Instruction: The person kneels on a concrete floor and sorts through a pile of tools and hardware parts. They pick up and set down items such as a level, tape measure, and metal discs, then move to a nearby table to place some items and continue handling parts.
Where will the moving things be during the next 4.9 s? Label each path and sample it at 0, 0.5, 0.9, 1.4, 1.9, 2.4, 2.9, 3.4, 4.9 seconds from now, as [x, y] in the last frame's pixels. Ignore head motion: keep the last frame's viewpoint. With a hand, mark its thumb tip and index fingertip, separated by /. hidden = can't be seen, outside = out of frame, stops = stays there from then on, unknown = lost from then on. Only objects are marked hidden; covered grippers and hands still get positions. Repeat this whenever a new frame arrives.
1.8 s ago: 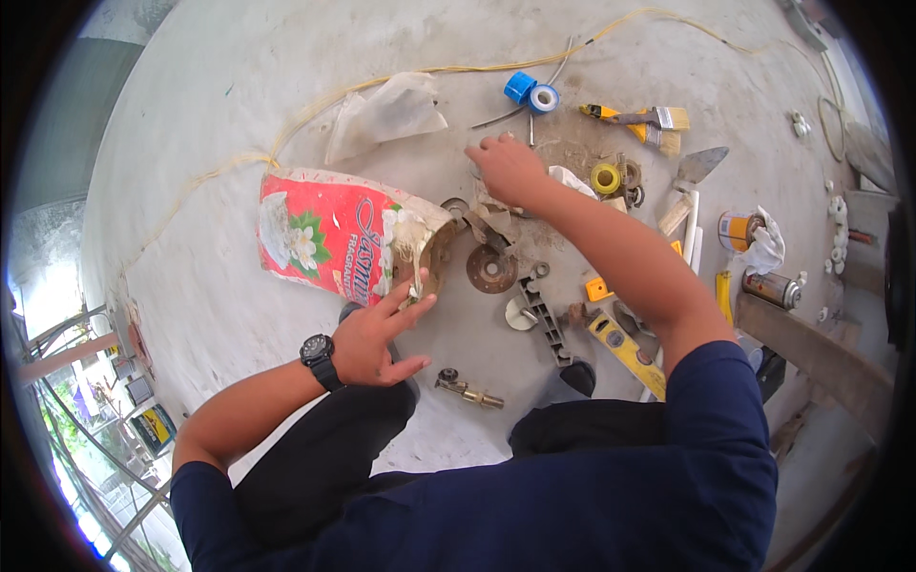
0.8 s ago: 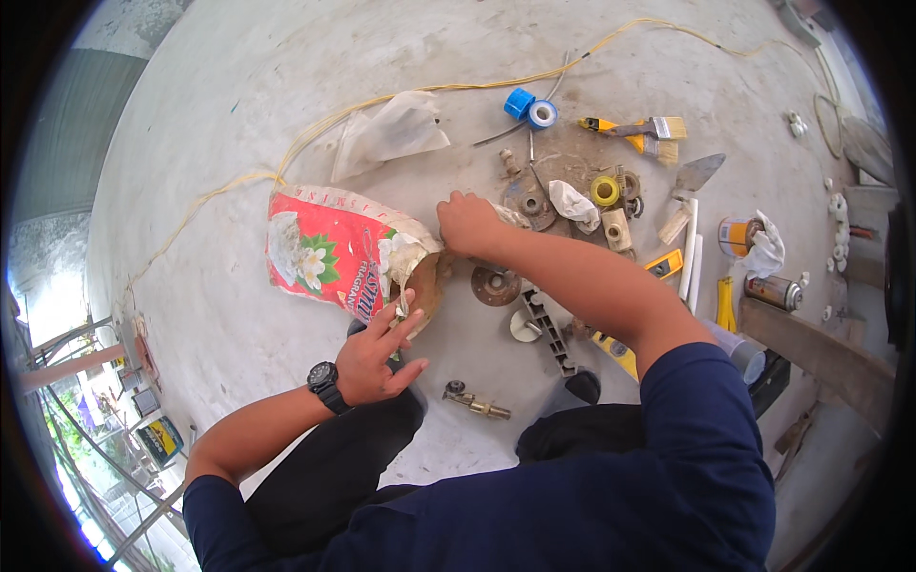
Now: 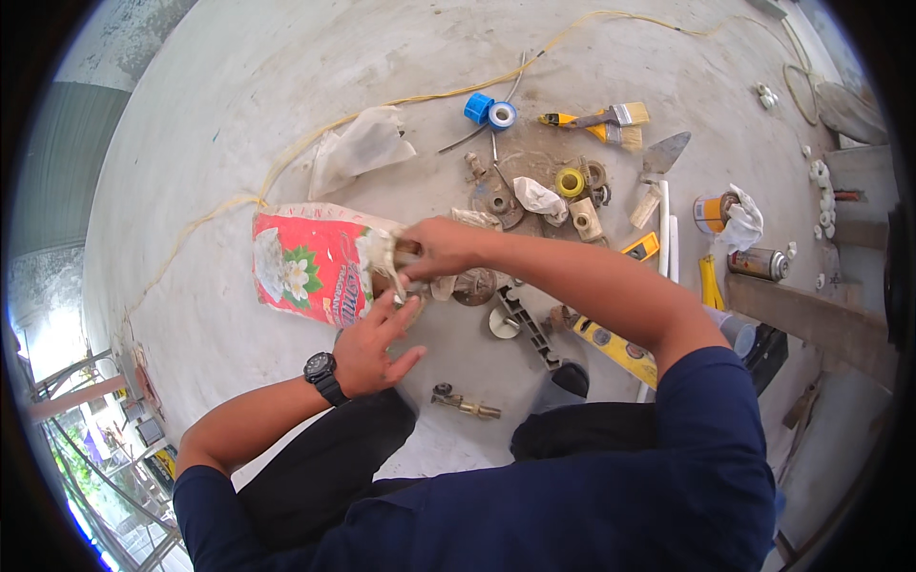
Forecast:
dark thin ring: [433, 249] [442, 276] [442, 276] [442, 276] [447, 275] [404, 257] hidden hidden hidden
dirty brown scrap: [455, 283] [423, 269] [448, 256] [394, 256] hidden hidden hidden hidden hidden
left hand: [414, 350]/[414, 297] [409, 344]/[402, 289] [407, 333]/[397, 280] [412, 349]/[412, 296] [413, 345]/[412, 293] [415, 347]/[412, 291] [418, 354]/[417, 296] [415, 348]/[410, 285] [418, 349]/[414, 293]
right hand: [430, 274]/[430, 260] [442, 278]/[448, 262] [464, 239]/[461, 249] [419, 268]/[421, 267] [467, 296]/[480, 272] [406, 285]/[417, 276] [470, 186]/[474, 177] [457, 284]/[474, 273] [509, 169]/[516, 166]

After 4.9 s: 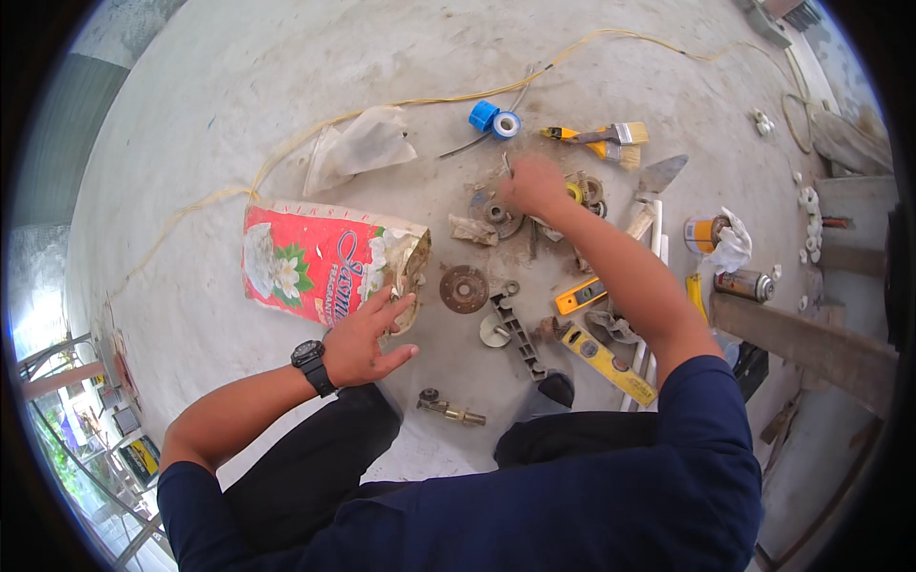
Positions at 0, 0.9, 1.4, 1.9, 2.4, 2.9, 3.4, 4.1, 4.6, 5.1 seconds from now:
grey-blue grinding disc: [494, 213] [494, 213] [494, 213] [494, 213] [490, 211] [480, 213] [493, 264] [502, 209] [517, 291] [413, 269]
thin metal bit: [507, 164] [503, 238] [500, 283] hidden hidden hidden hidden hidden hidden hidden
right hand: [509, 179]/[515, 176] [535, 252]/[543, 253] [522, 292]/[536, 297] [493, 227]/[502, 215] [508, 229]/[508, 190] [498, 232]/[497, 183] [522, 274]/[516, 270] [520, 205]/[526, 197] [502, 265]/[509, 259] [401, 291]/[400, 297]

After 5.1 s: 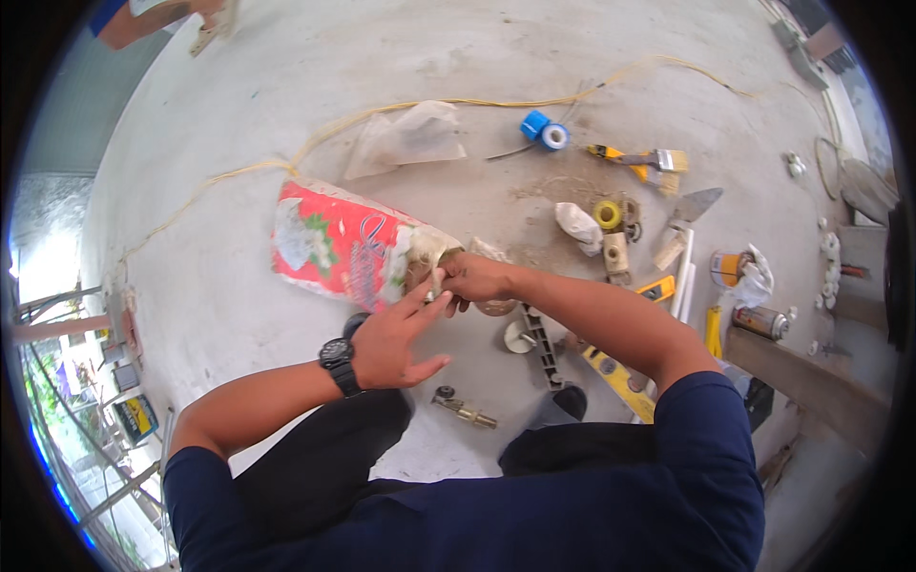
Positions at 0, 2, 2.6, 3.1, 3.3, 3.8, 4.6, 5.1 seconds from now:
crumpled white wrapper: [578, 225] [569, 227] [564, 243] [571, 274] [598, 283] hidden hidden hidden
yellow tape roll: [608, 214] [608, 214] [608, 214] [608, 214] [608, 214] [608, 214] [603, 208] [605, 176]
right hand: [435, 286]/[431, 291] [576, 230]/[568, 219] [577, 249]/[574, 231] [596, 276]/[595, 264] [621, 279]/[620, 278] [465, 272]/[457, 269] [605, 204]/[599, 177] [612, 174]/[603, 153]

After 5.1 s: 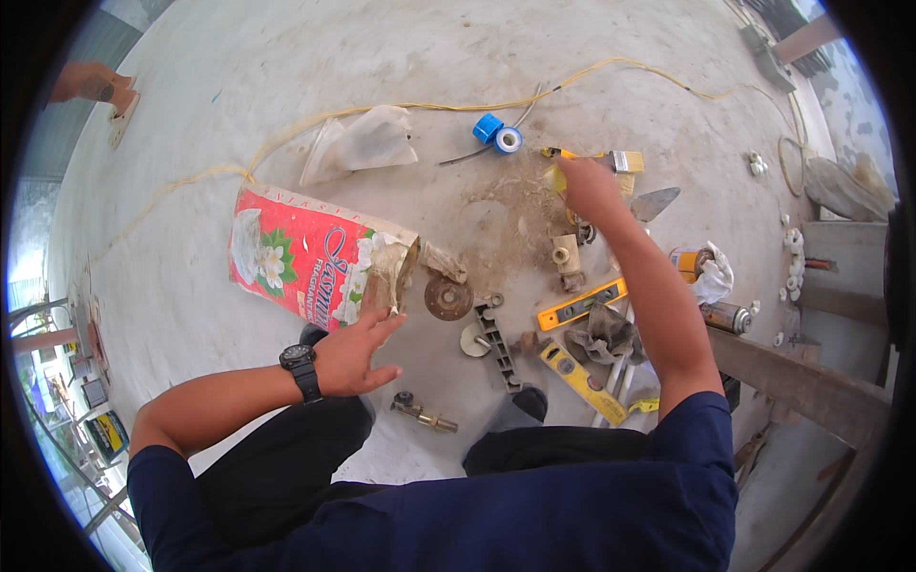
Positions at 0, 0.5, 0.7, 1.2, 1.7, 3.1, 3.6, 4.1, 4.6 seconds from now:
yellow tape roll: [557, 179] [510, 135] [509, 139] [513, 124] hidden [471, 113] stops
blue and white tape roll: [508, 140] [505, 135] [504, 133] [501, 129] hidden [467, 125] stops
blue tape spool: [488, 129] [488, 129] [488, 129] [486, 128] [455, 133] [465, 131] stops
left hand: [396, 374]/[399, 317] [400, 379]/[403, 326] [399, 379]/[400, 327] [409, 379]/[402, 332] [412, 372]/[407, 328] [392, 366]/[381, 326] [403, 357]/[401, 314] [404, 342]/[398, 304] [407, 339]/[399, 308]
right hand: [566, 177]/[557, 156] [502, 150]/[520, 119] [502, 153]/[518, 123] [501, 137]/[512, 116] [459, 138]/[455, 111] [590, 255]/[597, 254] [572, 274]/[571, 241] [559, 268]/[565, 249] [448, 263]/[456, 249]

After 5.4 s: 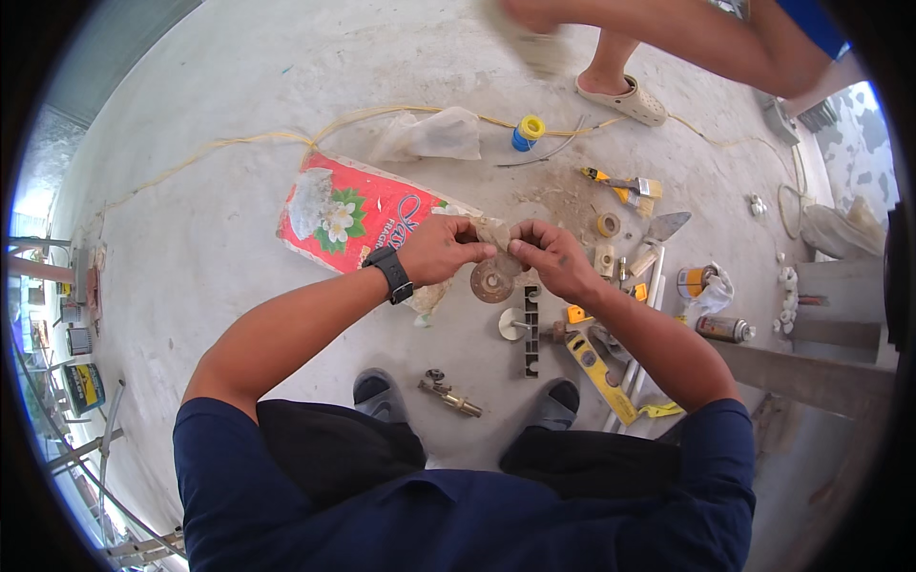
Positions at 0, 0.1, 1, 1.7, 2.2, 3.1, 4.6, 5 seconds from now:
small dusty clear plastic bag: [494, 237] [498, 238] [502, 237] [506, 222] [511, 222] [518, 208] [491, 217] [469, 206]
small white-tipped metal part: hidden hidden hidden hidden hidden hidden [518, 226] [551, 221]
left hand: [491, 251]/[486, 248] [486, 251]/[478, 251] [485, 245]/[475, 249] [492, 243]/[492, 228] [488, 242]/[487, 228] [482, 224]/[477, 233] [474, 227]/[476, 213] [457, 211]/[462, 203]
right hand: [512, 244]/[507, 241] [513, 239]/[508, 236] [515, 238]/[501, 237] [528, 229]/[515, 229] [533, 222]/[521, 218] [553, 208]/[543, 203] [514, 230]/[509, 225] [554, 203]/[549, 220]

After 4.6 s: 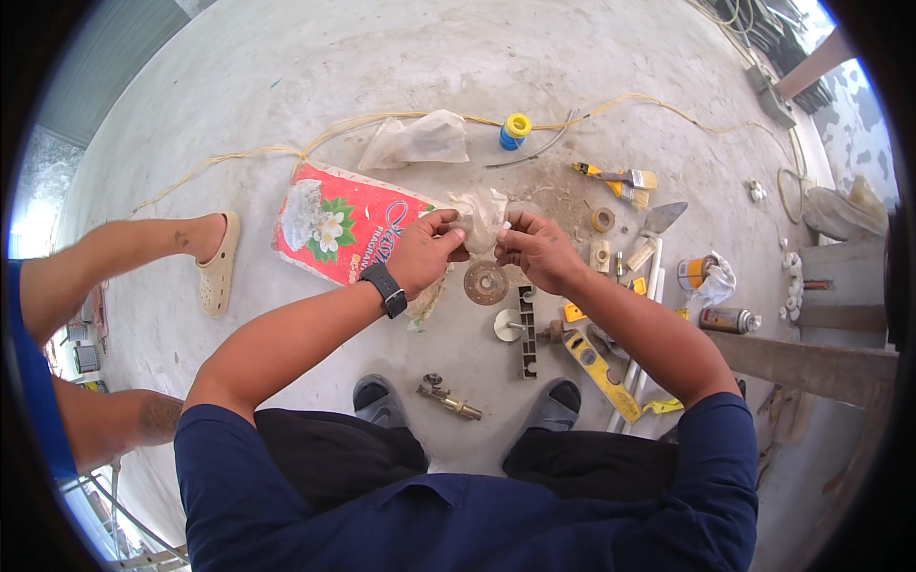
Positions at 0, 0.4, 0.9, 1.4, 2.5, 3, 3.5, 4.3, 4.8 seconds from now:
red jasmine rice bag: [355, 223] [355, 223] [355, 223] [355, 223] [355, 223] [355, 223] [375, 231] stops
small dusty clear plastic bag: [479, 219] [457, 209] [492, 269] [576, 218] stops
small white-tipped metal part: [505, 226] [538, 220] [513, 271] [671, 251] hidden hidden hidden hidden hidden
left hand: [461, 229]/[464, 216] [443, 214]/[449, 206] [478, 267]/[479, 246] [458, 265]/[459, 234] [455, 294]/[459, 281] [478, 324]/[500, 297] [447, 294]/[424, 263] [440, 286]/[431, 279] [429, 274]/[424, 263]
right hand: [500, 231]/[496, 226] [540, 201]/[537, 218] [510, 265]/[521, 276] [674, 248]/[668, 244] unknown

